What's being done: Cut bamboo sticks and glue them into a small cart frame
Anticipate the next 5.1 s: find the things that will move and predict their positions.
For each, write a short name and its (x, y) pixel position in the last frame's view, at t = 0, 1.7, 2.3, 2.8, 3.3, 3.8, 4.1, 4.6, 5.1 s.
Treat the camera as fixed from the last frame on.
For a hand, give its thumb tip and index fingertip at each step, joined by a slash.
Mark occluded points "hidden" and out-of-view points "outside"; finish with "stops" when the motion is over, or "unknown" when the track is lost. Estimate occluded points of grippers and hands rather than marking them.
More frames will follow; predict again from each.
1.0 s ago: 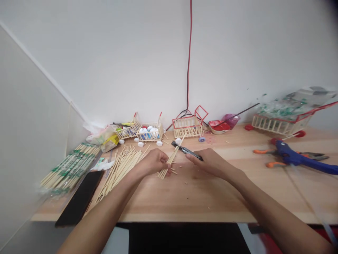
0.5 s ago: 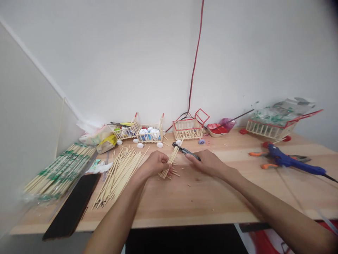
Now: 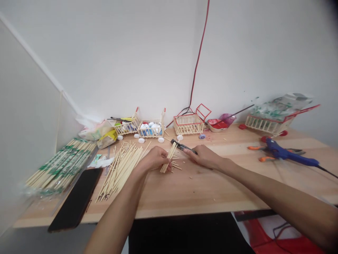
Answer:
black cutting pliers: (188, 149) hidden (226, 133) (219, 141) (220, 141) (224, 139) (222, 140) (223, 142) (223, 142)
small bundle of bamboo sticks: (169, 157) (172, 149) (172, 149) (174, 150) (177, 151) (177, 150) (177, 150) (185, 155) (180, 154)
left hand: (172, 163)/(171, 165) (177, 152)/(176, 152) (177, 153)/(177, 152) (179, 153)/(178, 153) (183, 154)/(181, 154) (184, 153)/(181, 152) (184, 152)/(181, 152) (191, 156)/(187, 159) (187, 154)/(184, 157)

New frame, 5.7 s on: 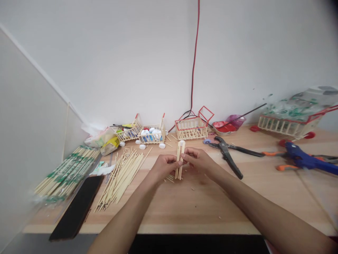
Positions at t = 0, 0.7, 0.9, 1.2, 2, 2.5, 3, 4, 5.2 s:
small bundle of bamboo sticks: (180, 162) (182, 165) (183, 165) (187, 162) (187, 166) (187, 168) (185, 168) (189, 171) (189, 171)
single bamboo stick: hidden hidden hidden (138, 165) (144, 157) (152, 155) (160, 150) (198, 130) (161, 127)
left hand: (186, 163)/(183, 166) (188, 165)/(188, 171) (190, 165)/(189, 172) (170, 157)/(172, 161) (139, 160)/(141, 162) (153, 156)/(157, 156) (159, 153)/(162, 152) (153, 133)/(156, 130) (154, 142)/(157, 138)
right hand: (181, 155)/(183, 160) (179, 157)/(183, 163) (180, 157)/(184, 163) (183, 155)/(188, 160) (184, 159)/(193, 164) (186, 162)/(186, 166) (181, 163)/(187, 165) (196, 142)/(196, 149) (163, 136)/(164, 138)

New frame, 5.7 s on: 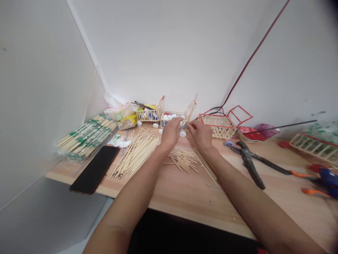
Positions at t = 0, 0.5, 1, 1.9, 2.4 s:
left hand: (179, 127)/(186, 119) (179, 127)/(187, 121) (179, 127)/(186, 121) (190, 118)/(190, 117) (189, 118)/(190, 117)

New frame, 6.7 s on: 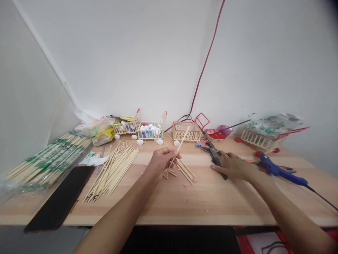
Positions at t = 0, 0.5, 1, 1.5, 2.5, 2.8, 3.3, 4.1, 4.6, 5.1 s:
black cutting pliers: (216, 157) (225, 155) (201, 165) (192, 162) (194, 161) (197, 161) (195, 158) (193, 156) stops
single bamboo stick: (178, 150) (179, 147) (178, 144) (177, 148) (180, 150) (184, 149) (185, 145) stops
left hand: (180, 153)/(179, 154) (178, 151)/(177, 153) (177, 149)/(174, 150) (176, 151)/(173, 153) (168, 142)/(171, 150) (170, 143)/(174, 152) (177, 151)/(177, 158) (175, 149)/(173, 156) stops
right hand: (212, 164)/(219, 154) (226, 162)/(229, 160) (197, 171)/(192, 168) (187, 167)/(188, 171) (190, 167)/(199, 175) (194, 166)/(201, 175) (191, 162)/(194, 169) (189, 160)/(192, 166) (189, 161)/(195, 171) (188, 161)/(195, 171)

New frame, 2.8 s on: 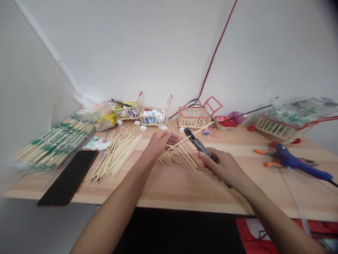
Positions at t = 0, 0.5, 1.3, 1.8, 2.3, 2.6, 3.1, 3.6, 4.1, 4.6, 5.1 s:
black cutting pliers: (203, 149) (201, 145) (199, 143) (199, 144) (198, 144) (197, 144) (200, 142) (196, 143) (197, 143) (198, 144) (201, 147)
single bamboo stick: (190, 136) (191, 132) (191, 128) (190, 131) (190, 130) (189, 130) (189, 129) (185, 131) (187, 130) (188, 130) (191, 134)
left hand: (174, 129)/(178, 138) (181, 137)/(181, 145) (179, 136)/(177, 144) (179, 138)/(176, 142) (178, 138)/(176, 142) (177, 138)/(176, 142) (155, 117)/(168, 127) (178, 138)/(180, 142) (178, 138)/(178, 140) (178, 138)/(178, 140) (181, 141)/(180, 143)
right hand: (199, 154)/(207, 164) (197, 150)/(199, 157) (194, 148)/(197, 154) (194, 149)/(200, 159) (193, 148)/(200, 159) (193, 148)/(199, 160) (194, 147)/(204, 158) (193, 150)/(202, 159) (195, 149)/(202, 159) (193, 151)/(203, 159) (197, 152)/(202, 163)

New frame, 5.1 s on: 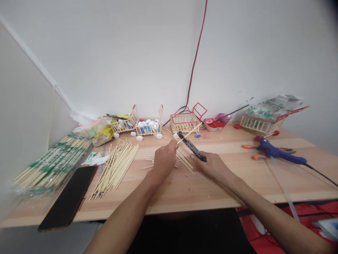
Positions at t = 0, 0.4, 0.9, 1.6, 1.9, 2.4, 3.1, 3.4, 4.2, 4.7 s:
black cutting pliers: (194, 150) (193, 148) (186, 143) (195, 138) (243, 122) (250, 122) (246, 123) (232, 123) (204, 132) (201, 133)
single bamboo stick: (183, 138) (182, 137) (175, 136) (171, 138) (179, 140) (194, 134) (195, 134) (191, 137) (195, 144) (195, 144)
short bamboo stick piece: hidden hidden hidden hidden (202, 136) (205, 137) (201, 136) (199, 137) (199, 147) (199, 145)
left hand: (176, 146)/(175, 148) (175, 145)/(176, 147) (170, 141)/(170, 144) (170, 140)/(172, 144) (184, 141)/(184, 142) (197, 138)/(198, 140) (198, 138)/(198, 138) (200, 141)/(196, 140) (198, 148)/(197, 150) (197, 148)/(195, 151)
right hand: (191, 155)/(197, 164) (189, 154)/(200, 163) (184, 149)/(192, 156) (192, 143)/(203, 152) (233, 122)/(224, 133) (244, 118)/(230, 129) (238, 118)/(228, 128) (223, 122)/(218, 131) (199, 140)/(199, 141) (198, 140)/(199, 141)

